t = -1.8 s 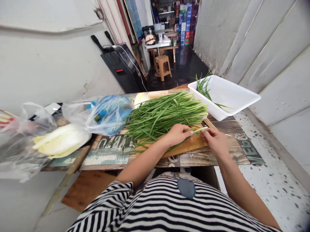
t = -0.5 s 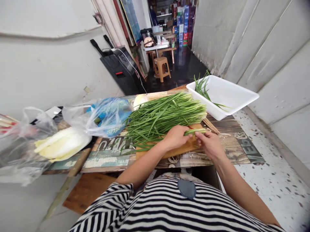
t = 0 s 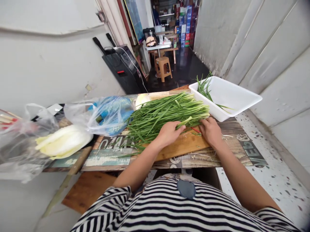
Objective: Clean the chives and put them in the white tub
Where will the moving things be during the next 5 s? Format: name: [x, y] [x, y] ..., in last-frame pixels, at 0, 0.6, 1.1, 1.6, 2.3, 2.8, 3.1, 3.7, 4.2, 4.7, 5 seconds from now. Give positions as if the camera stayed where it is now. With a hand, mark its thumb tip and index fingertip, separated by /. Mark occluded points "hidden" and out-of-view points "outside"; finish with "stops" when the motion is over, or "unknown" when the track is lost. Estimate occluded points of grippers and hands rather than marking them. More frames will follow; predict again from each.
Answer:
bunch of green chives: [167, 132] [169, 133] [175, 137] [172, 136] [171, 139] [167, 130] [174, 134] [176, 134] [174, 134] stops
left hand: [185, 126]/[183, 132] [188, 128]/[188, 129] [196, 136]/[195, 136] [191, 136]/[190, 136] [187, 136]/[190, 134] [185, 122]/[185, 123] [195, 132]/[194, 132] [196, 133]/[195, 134] [195, 133]/[193, 135] stops
right hand: [200, 125]/[199, 122] [203, 132]/[200, 131] [198, 137]/[197, 136] [201, 138]/[197, 131] [206, 130]/[206, 123] [203, 126]/[202, 126] [208, 134]/[206, 134] [198, 132]/[199, 134] [202, 134]/[203, 136] [201, 134]/[197, 133] [199, 134]/[198, 135]

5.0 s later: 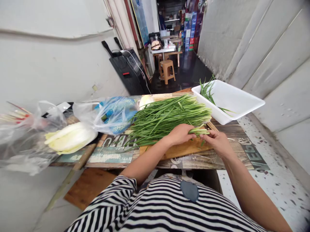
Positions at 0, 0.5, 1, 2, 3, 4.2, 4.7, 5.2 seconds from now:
left hand: [195, 136]/[193, 136] [195, 137]/[193, 137] [195, 132]/[192, 131] [197, 133]/[193, 135] [197, 128]/[193, 134] [203, 126]/[202, 128] [203, 133]/[199, 137] [194, 125]/[193, 130]
right hand: [200, 135]/[200, 136] [201, 135]/[200, 136] [210, 122]/[211, 126] [204, 133]/[206, 137] [208, 127]/[210, 121] [213, 131]/[209, 129] [211, 130]/[211, 133] [208, 121]/[208, 120]

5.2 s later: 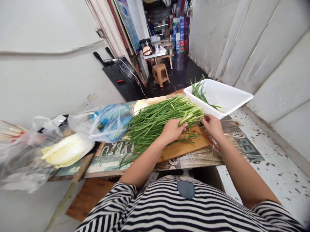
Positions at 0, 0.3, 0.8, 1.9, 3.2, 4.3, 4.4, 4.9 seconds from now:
left hand: [187, 124]/[186, 130] [187, 125]/[186, 124] [192, 129]/[190, 131] [185, 128]/[183, 130] [189, 130]/[187, 134] [186, 123]/[185, 124] [186, 123]/[186, 125] [191, 130]/[190, 133]
right hand: [200, 119]/[201, 118] [199, 126]/[202, 124] [198, 132]/[197, 132] [196, 133]/[197, 124] [195, 130]/[194, 129] [199, 128]/[198, 128] [200, 128]/[200, 128] [193, 130]/[194, 130]

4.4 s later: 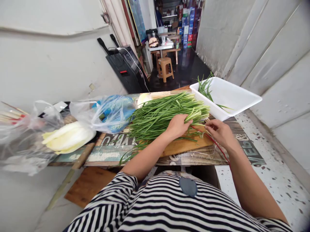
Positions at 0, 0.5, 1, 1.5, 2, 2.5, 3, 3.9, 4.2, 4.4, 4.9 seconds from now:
bunch of green chives: [170, 127] [173, 129] [171, 128] [170, 126] [170, 127] [169, 128] [170, 128] [165, 102] [120, 59] [152, 109] [177, 131]
left hand: [192, 121]/[191, 122] [196, 128]/[194, 130] [194, 127]/[193, 130] [191, 124]/[189, 128] [192, 126]/[189, 130] [191, 125]/[188, 127] [192, 128]/[190, 129] [177, 70]/[176, 78] outside/[136, 2] [187, 99]/[185, 97] [202, 130]/[198, 131]
right hand: [205, 127]/[204, 127] [199, 128]/[199, 128] [195, 128]/[195, 129] [202, 127]/[203, 131] [200, 128]/[197, 128] [206, 129]/[207, 133] [199, 127]/[201, 134] [206, 119]/[204, 115] [204, 118]/[203, 118] [207, 123]/[206, 123] [208, 133]/[210, 125]

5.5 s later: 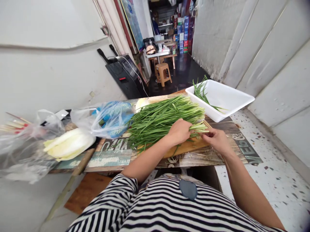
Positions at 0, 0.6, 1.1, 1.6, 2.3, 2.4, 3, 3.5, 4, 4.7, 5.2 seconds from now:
bunch of green chives: [171, 133] [169, 131] [169, 131] [168, 131] [161, 89] [155, 75] [214, 80] [208, 101] [205, 98] stops
left hand: [193, 130]/[189, 132] [191, 128]/[188, 129] [190, 127]/[188, 130] [189, 127]/[187, 130] [179, 55]/[178, 67] [161, 2]/[167, 25] [232, 85]/[234, 84] [220, 111]/[225, 106] [182, 119]/[182, 102] [164, 139]/[159, 114] [192, 124]/[194, 121]
right hand: [200, 135]/[200, 135] [203, 132]/[200, 126] [196, 130]/[195, 129] [206, 123]/[206, 125] [181, 139]/[181, 120] [180, 141]/[178, 125] [195, 144]/[195, 134] [194, 144]/[194, 135] [199, 126]/[198, 117] [198, 119]/[197, 116] [200, 125]/[197, 123]

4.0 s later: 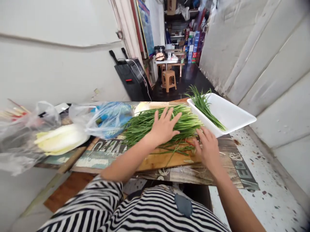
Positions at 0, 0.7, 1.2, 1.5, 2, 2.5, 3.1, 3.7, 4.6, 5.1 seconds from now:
small bunch of green chives: hidden hidden [167, 139] [168, 142] [164, 144] [164, 145] [159, 143] [157, 143] [169, 147] [164, 144]
left hand: [178, 131]/[180, 113] [157, 148]/[156, 122] [188, 137]/[190, 134] [186, 142]/[182, 147] [179, 143]/[181, 144] [177, 144]/[179, 146] [174, 142]/[178, 138] [173, 140]/[175, 144] [186, 152]/[186, 153] [178, 149]/[179, 150]
right hand: [194, 140]/[195, 130] [195, 132]/[194, 129] [195, 139]/[193, 137] [203, 139]/[203, 140] [187, 142]/[187, 144] [187, 142]/[187, 144] [184, 146]/[185, 143] [189, 145]/[195, 156] [189, 154]/[190, 155] [183, 151]/[181, 152]

